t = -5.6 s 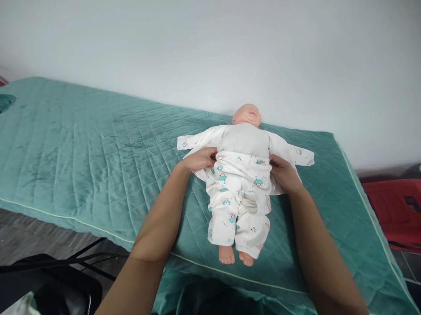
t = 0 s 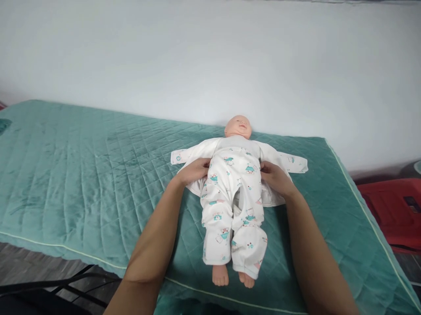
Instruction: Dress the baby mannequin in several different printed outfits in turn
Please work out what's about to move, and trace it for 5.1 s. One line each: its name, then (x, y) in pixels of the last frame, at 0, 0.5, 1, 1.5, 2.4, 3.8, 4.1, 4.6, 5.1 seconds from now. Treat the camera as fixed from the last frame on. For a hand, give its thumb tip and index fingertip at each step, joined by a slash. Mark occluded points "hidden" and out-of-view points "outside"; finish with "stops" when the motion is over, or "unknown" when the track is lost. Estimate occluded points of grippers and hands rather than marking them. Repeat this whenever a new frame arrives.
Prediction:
left hand: (213, 174)/(215, 172) (213, 173)/(216, 172) (211, 174)/(221, 171) (219, 176)/(227, 165) (217, 176)/(222, 172) (223, 175)/(227, 172) (219, 177)/(226, 173) (222, 173)/(227, 165) (223, 172)/(226, 161)
right hand: (256, 174)/(259, 173) (257, 172)/(254, 171) (251, 171)/(251, 165) (253, 169)/(252, 163) (251, 173)/(246, 166) (251, 169)/(248, 168) (248, 170)/(247, 169) (249, 169)/(247, 163) (248, 169)/(248, 161)

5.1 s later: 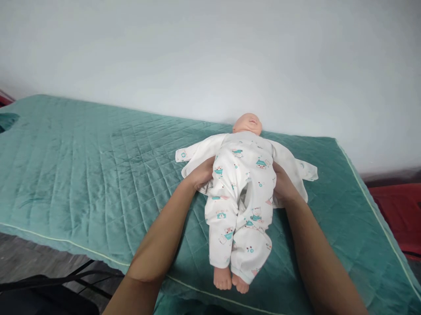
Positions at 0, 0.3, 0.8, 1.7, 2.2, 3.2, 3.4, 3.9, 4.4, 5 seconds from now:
white printed baby pants: (241, 200) (240, 199) (240, 201) (239, 205) (238, 205) (237, 210) (237, 210) (237, 196) stops
left hand: (229, 172)/(232, 160) (230, 170)/(233, 160) (230, 168)/(233, 163) (231, 160)/(232, 156) (223, 159)/(228, 157) (239, 151)/(234, 150) (239, 155)/(231, 154) (232, 136)/(227, 139) (227, 140)/(228, 142) (222, 136)/(223, 138)
right hand: (256, 169)/(254, 161) (256, 169)/(256, 159) (257, 167)/(255, 162) (260, 164)/(257, 164) (259, 164)/(256, 161) (252, 155)/(255, 154) (249, 160)/(257, 162) (250, 138)/(255, 146) (258, 149)/(259, 152) (260, 143)/(261, 145)

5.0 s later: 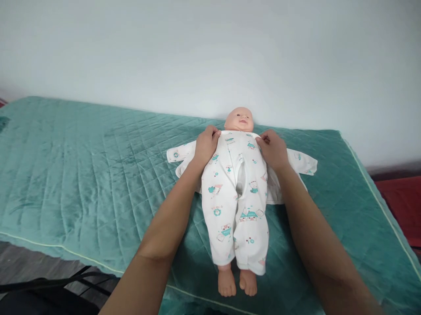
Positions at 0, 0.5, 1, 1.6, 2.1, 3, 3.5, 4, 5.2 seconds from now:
white printed baby pants: (236, 195) (235, 195) (238, 204) (240, 198) (243, 211) (239, 208) (240, 201) (240, 202) (238, 198)
left hand: (218, 133)/(219, 135) (216, 146)/(223, 137) (200, 201)/(202, 200) (221, 258)/(225, 253) (220, 266)/(221, 261) (198, 280)/(210, 269) (256, 275)/(252, 266) (240, 285)/(244, 281) (214, 302)/(223, 293)
right hand: (258, 139)/(259, 140) (260, 147)/(250, 137) (250, 221)/(242, 214) (235, 260)/(231, 247) (226, 282)/(223, 266) (280, 273)/(274, 258) (273, 282)/(262, 277) (266, 287)/(266, 288) (265, 208)/(258, 193)

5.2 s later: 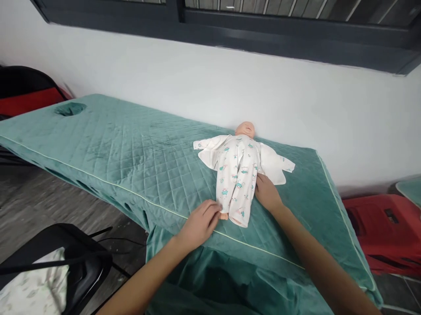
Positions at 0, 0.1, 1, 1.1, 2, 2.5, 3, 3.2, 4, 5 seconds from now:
white printed baby pants: (237, 178) (237, 179) (239, 172) (240, 173) (237, 189) stops
white printed baby shirt: (242, 157) (242, 157) (242, 157) (242, 157) (242, 157) (244, 159) (246, 155) (244, 149) (243, 159) (243, 160)
left hand: (217, 215)/(223, 212) (218, 219)/(223, 217) (228, 162)/(233, 159) (229, 165)/(234, 159) (221, 175)/(221, 180) (206, 160)/(200, 156) (228, 151)/(232, 146) (241, 164)/(245, 162) (246, 131)/(247, 133) (243, 135)/(247, 134)
right hand: (255, 184)/(251, 176) (255, 184)/(251, 176) (252, 183)/(248, 175) (253, 183)/(249, 175) (259, 185)/(252, 183) (275, 177)/(283, 174) (272, 156)/(273, 156) (249, 167)/(247, 167) (251, 135)/(250, 138) (247, 135)/(247, 136)

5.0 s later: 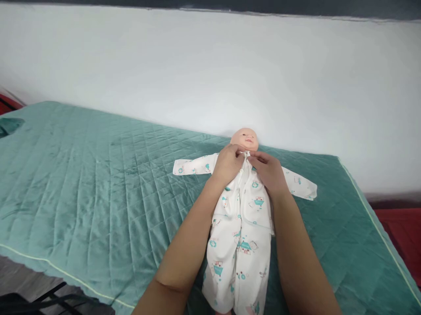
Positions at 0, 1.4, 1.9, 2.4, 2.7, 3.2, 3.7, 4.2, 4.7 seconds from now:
left hand: (241, 155)/(247, 152) (243, 155)/(249, 151) (250, 157)/(250, 151) (242, 159)/(246, 157) (245, 155)/(248, 155) (244, 155)/(246, 157) (246, 154)/(248, 153) (243, 157)/(247, 154) (241, 159)/(248, 161)
right hand: (248, 157)/(247, 155) (242, 163)/(248, 156) (241, 165)/(246, 153) (252, 158)/(253, 153) (250, 159)/(251, 155) (247, 160)/(247, 157) (246, 161)/(248, 159) (247, 162)/(247, 158) (249, 157)/(251, 163)

